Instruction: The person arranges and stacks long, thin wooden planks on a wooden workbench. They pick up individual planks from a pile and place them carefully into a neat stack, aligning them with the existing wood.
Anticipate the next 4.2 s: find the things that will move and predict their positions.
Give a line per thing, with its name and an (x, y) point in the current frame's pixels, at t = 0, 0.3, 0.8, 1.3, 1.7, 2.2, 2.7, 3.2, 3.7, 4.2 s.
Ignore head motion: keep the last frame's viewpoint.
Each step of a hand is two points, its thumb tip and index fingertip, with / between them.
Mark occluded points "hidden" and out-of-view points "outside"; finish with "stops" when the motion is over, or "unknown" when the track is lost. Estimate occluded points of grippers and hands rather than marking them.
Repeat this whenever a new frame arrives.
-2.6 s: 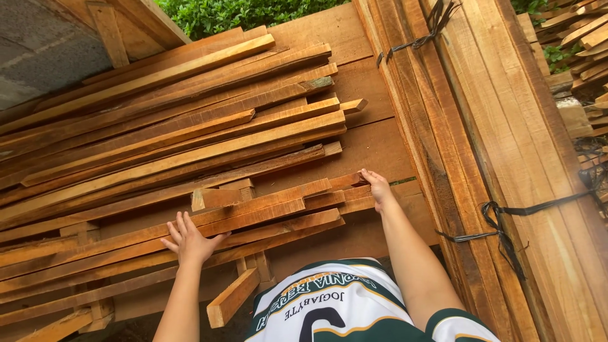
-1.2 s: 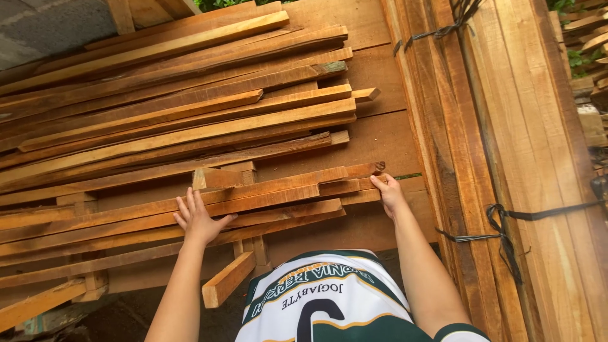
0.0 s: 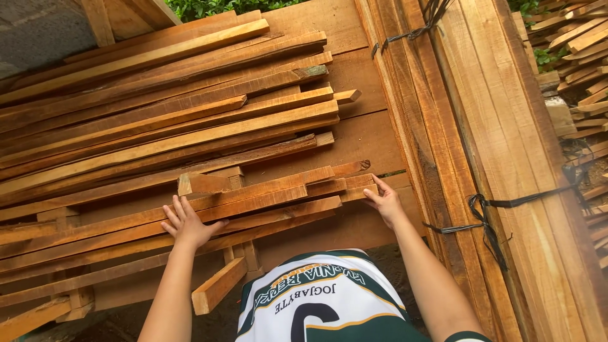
long orange-brown wooden plank: (133, 219) (132, 220) (134, 219) (133, 218) (132, 220) (130, 223) (134, 219) (135, 219) (138, 217) (150, 214)
long orange plank with tapered end: (122, 236) (123, 236) (125, 234) (123, 232) (123, 235) (122, 238) (126, 233) (126, 234) (131, 231) (143, 230)
left hand: (223, 222)/(183, 197) (225, 223)/(186, 196) (224, 222)/(186, 198) (226, 220)/(187, 196) (227, 223)/(185, 198) (221, 221)/(191, 198) (219, 222)/(192, 198) (221, 228)/(193, 197) (218, 223)/(203, 196) (234, 222)/(212, 194)
right hand: (366, 191)/(375, 172) (364, 179)/(366, 179) (362, 176)/(362, 176) (365, 150)/(366, 161) (343, 167)/(341, 157) (329, 181)/(328, 166) (318, 184)/(318, 168) (316, 197)/(311, 168) (326, 196)/(316, 170) (345, 184)/(362, 167)

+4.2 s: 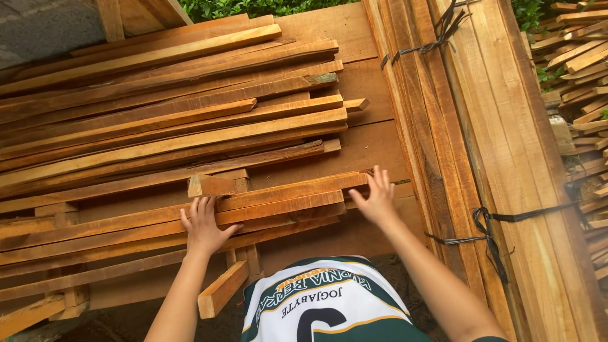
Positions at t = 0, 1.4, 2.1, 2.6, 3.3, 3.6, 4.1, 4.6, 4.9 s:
right hand: (350, 192)/(366, 176) (372, 178)/(377, 174) (391, 177)/(390, 178) (383, 179)/(379, 178) (368, 177)/(376, 178) (373, 188)/(385, 182) (371, 195)/(383, 172) (373, 171)/(384, 163) (373, 195)/(374, 182)

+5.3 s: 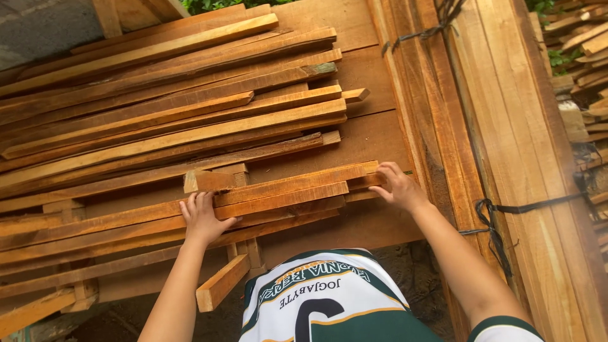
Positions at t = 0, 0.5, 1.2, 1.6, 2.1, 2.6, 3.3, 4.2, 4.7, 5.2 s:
long orange plank with tapered end: (143, 228) (142, 229) (145, 227) (146, 227) (146, 226) (147, 229) (147, 226) (152, 226) (155, 225) (156, 223)
long brown plank with dark streak: (145, 240) (145, 240) (145, 240) (149, 238) (159, 235) (166, 235) (166, 233) stops
left hand: (235, 219)/(214, 194) (232, 217)/(215, 194) (234, 218)/(215, 194) (235, 217)/(215, 193) (237, 232)/(215, 190) (233, 228)/(215, 189) (241, 224)/(216, 189) (240, 219)/(218, 190) stops
right hand: (373, 188)/(378, 171) (389, 145)/(373, 149) (361, 175)/(358, 160) (339, 207)/(348, 198) (347, 201)/(351, 188) (386, 180)/(388, 168) (381, 158)/(378, 160) (322, 197)/(314, 170) (398, 123)/(389, 127) (374, 150)/(359, 154)

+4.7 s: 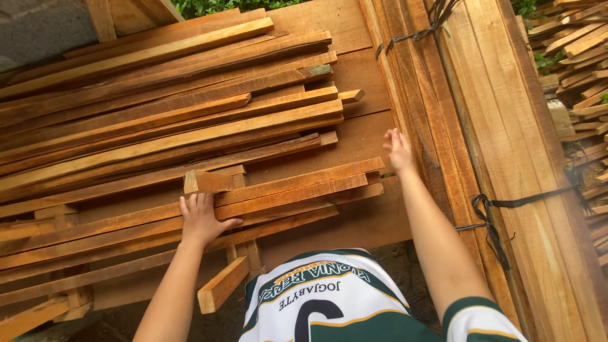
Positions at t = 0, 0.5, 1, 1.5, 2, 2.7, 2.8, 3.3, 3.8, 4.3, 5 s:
long orange plank with tapered end: (151, 229) (152, 227) (154, 229) (161, 227) (160, 227) (169, 227) (169, 228) (157, 230) (156, 229) stops
long thin plank with dark bark edge: (137, 264) (137, 264) (137, 264) (137, 264) (137, 264) (137, 264) (137, 264) (137, 264) (137, 264) (126, 265) (117, 252)
long brown plank with dark streak: (163, 238) (164, 238) (161, 238) (161, 238) (165, 239) (191, 227) stops
left hand: (240, 221)/(215, 194) (237, 221)/(212, 189) (238, 221)/(213, 190) (239, 230)/(214, 193) (240, 231)/(215, 194) (229, 225)/(203, 188) (208, 229)/(184, 195) (130, 241)/(112, 213) (129, 242)/(116, 215) (116, 276)/(106, 261) (97, 261)/(91, 253)
right hand: (395, 127)/(386, 131) (371, 153)/(357, 158) (344, 190)/(347, 176) (407, 132)/(387, 138) (377, 146)/(364, 150) (267, 209)/(266, 207) (226, 223)/(227, 220) (148, 244)/(152, 210) (160, 236)/(158, 206) (159, 269)/(150, 254) (153, 252)/(148, 245)

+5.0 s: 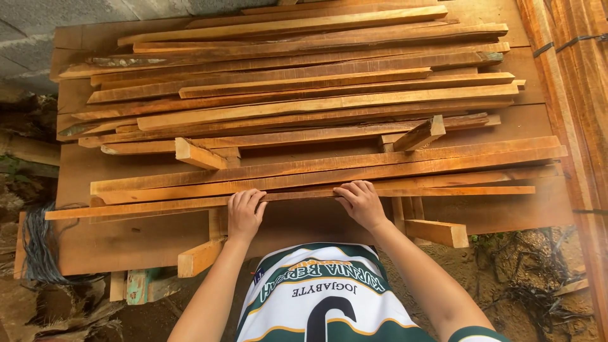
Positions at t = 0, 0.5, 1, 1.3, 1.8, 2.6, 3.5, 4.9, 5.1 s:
long orange-brown wooden plank: (325, 164) (325, 164) (325, 164) (325, 164) (325, 164) (325, 164) (323, 164) (291, 169) (291, 169)
long orange plank with tapered end: (330, 176) (330, 176) (330, 176) (330, 176) (330, 176) (330, 176) (328, 176) (296, 183) (295, 183)
long thin plank with dark bark edge: (295, 195) (295, 189) (295, 189) (297, 190) (299, 190) (326, 188) (321, 185) (284, 192) (286, 194)
left hand: (267, 203)/(265, 194) (264, 200)/(265, 189) (271, 208)/(264, 189) (266, 203)/(264, 189) (268, 202)/(264, 189) (298, 204)/(289, 170) (288, 204)/(284, 159) (276, 176)/(281, 189) (275, 177)/(282, 192)
right hand: (336, 197)/(335, 189) (337, 188)/(336, 181) (332, 197)/(334, 182) (336, 195)/(334, 180) (333, 194)/(333, 182) (361, 191)/(361, 180) (341, 198)/(333, 153) (280, 173)/(296, 173) (288, 181)/(293, 153)

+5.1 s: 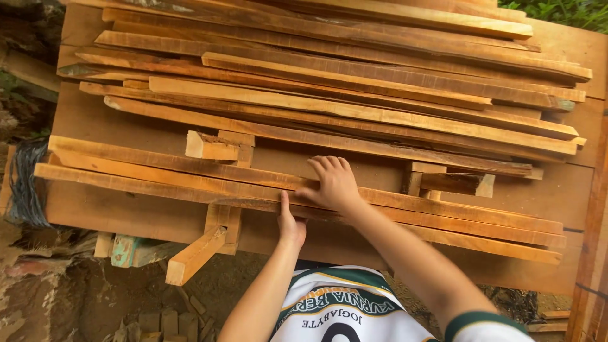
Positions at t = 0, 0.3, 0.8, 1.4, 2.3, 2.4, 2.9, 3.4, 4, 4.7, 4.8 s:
long orange-brown wooden plank: (304, 184) (309, 187) (313, 181) (273, 182) (240, 173) (242, 174) (262, 175) (230, 179) (294, 190) (306, 180) (307, 179)
long orange plank with tapered end: (304, 199) (311, 201) (315, 195) (274, 195) (218, 187) (218, 186) (256, 189) (226, 195) (295, 206) (311, 196) (311, 195)
long thin plank with dark bark edge: (293, 211) (296, 214) (298, 210) (260, 207) (187, 196) (186, 195) (215, 199) (248, 206) (282, 217) (300, 207) (301, 206)
left hand: (284, 187)/(288, 198) (291, 189)/(291, 199) (295, 205)/(281, 207) (141, 212)/(150, 213) (66, 189)/(120, 177) (67, 189)/(118, 176) (89, 187)/(140, 180) (111, 179)/(151, 189) (287, 234)/(284, 197) (340, 216)/(357, 178) (340, 215)/(358, 177)
right hand: (297, 198)/(310, 165) (333, 227)/(330, 187) (324, 220)/(327, 178) (161, 202)/(163, 187) (106, 161)/(155, 156) (108, 160)/(152, 157) (140, 172)/(170, 161) (144, 201)/(139, 179) (351, 238)/(348, 241) (411, 204)/(393, 204) (411, 203)/(395, 203)

